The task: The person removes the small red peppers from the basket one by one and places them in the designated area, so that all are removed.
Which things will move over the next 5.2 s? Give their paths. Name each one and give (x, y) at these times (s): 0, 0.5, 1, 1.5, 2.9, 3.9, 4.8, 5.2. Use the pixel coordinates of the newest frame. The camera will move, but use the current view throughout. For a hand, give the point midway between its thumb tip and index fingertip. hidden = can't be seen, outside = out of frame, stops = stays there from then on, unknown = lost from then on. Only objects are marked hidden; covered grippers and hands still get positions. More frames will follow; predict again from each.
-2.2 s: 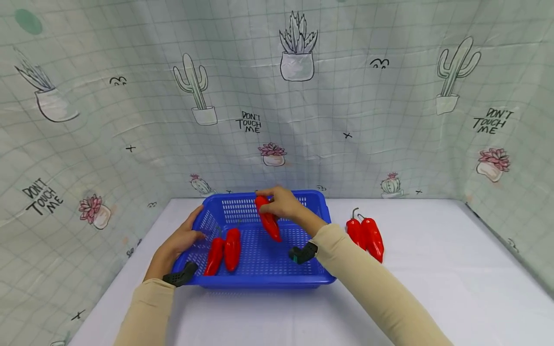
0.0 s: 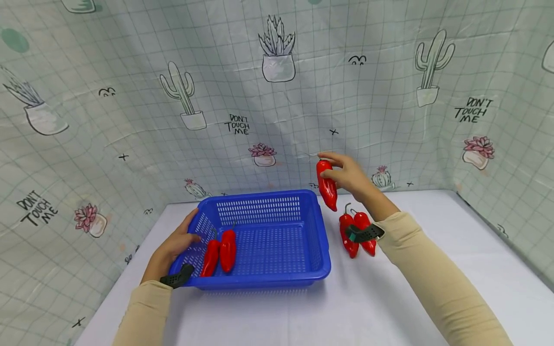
small red pepper: (327, 185) (335, 186) (355, 193) (370, 203) (381, 224) (379, 230) stops
right hand: (321, 165) (330, 167) (348, 173) (362, 183) (378, 205) (376, 214) (381, 212) (392, 207)

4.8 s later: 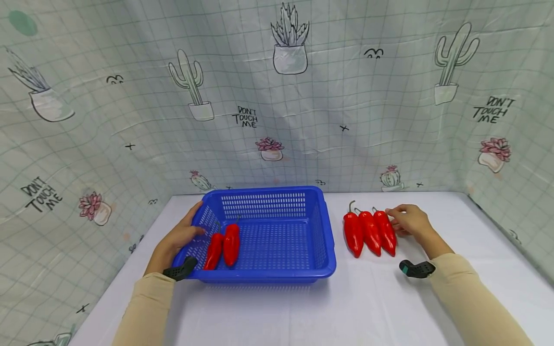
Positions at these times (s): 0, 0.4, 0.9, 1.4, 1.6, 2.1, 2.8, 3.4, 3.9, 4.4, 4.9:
right hand: (390, 213) (401, 207) (409, 192) (406, 170) (402, 168) (396, 156) (388, 144) (368, 143) (345, 151) (316, 160) (300, 170)

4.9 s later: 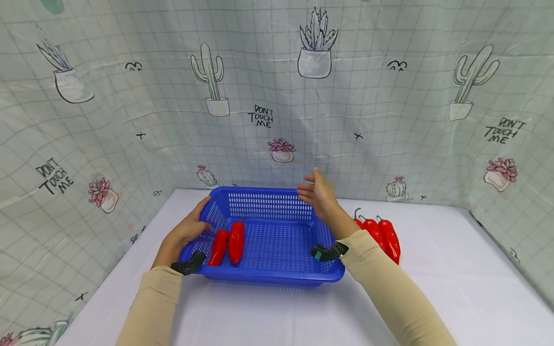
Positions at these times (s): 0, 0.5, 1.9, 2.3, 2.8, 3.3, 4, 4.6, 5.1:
small red pepper: (236, 243) (236, 243) (236, 243) (236, 243) (237, 254) (238, 261) (241, 239) (244, 231) (249, 228)
right hand: (312, 173) (299, 179) (255, 193) (242, 205) (235, 228) (229, 249) (234, 223) (238, 218) (242, 214)

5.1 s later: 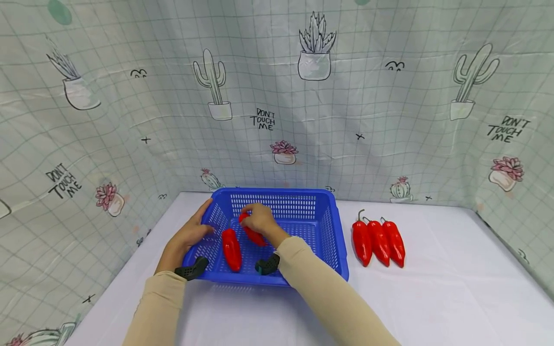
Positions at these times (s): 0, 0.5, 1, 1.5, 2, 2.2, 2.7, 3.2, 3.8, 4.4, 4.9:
small red pepper: (252, 230) (257, 226) (283, 214) (302, 206) (327, 200) (335, 200) (356, 200) (377, 206) (396, 215) (409, 225) (414, 232)
right hand: (245, 216) (249, 210) (273, 199) (292, 189) (318, 182) (327, 183) (347, 182) (366, 187) (385, 195) (400, 205) (402, 212)

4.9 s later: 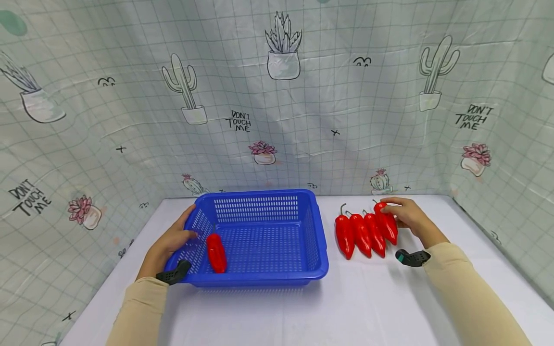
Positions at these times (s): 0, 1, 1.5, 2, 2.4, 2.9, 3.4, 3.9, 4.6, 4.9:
right hand: (382, 204) (389, 216) (388, 219) unknown

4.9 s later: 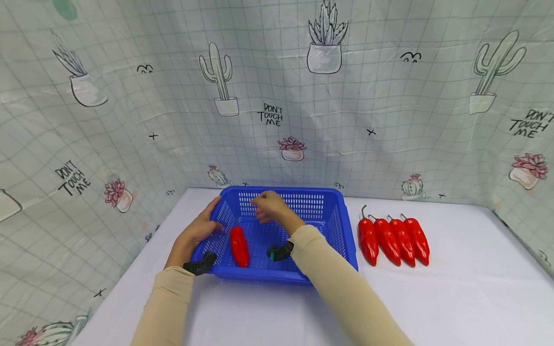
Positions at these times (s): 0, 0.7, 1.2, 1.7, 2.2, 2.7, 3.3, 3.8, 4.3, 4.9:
small red pepper: (239, 247) (239, 247) (227, 248) (226, 242) (229, 237) (236, 235) (244, 223) (257, 214) (279, 206) (302, 195)
right hand: (255, 202) (239, 225) (232, 232) (227, 223) (227, 219) (230, 217) (241, 204) (254, 198) (273, 190) (298, 177)

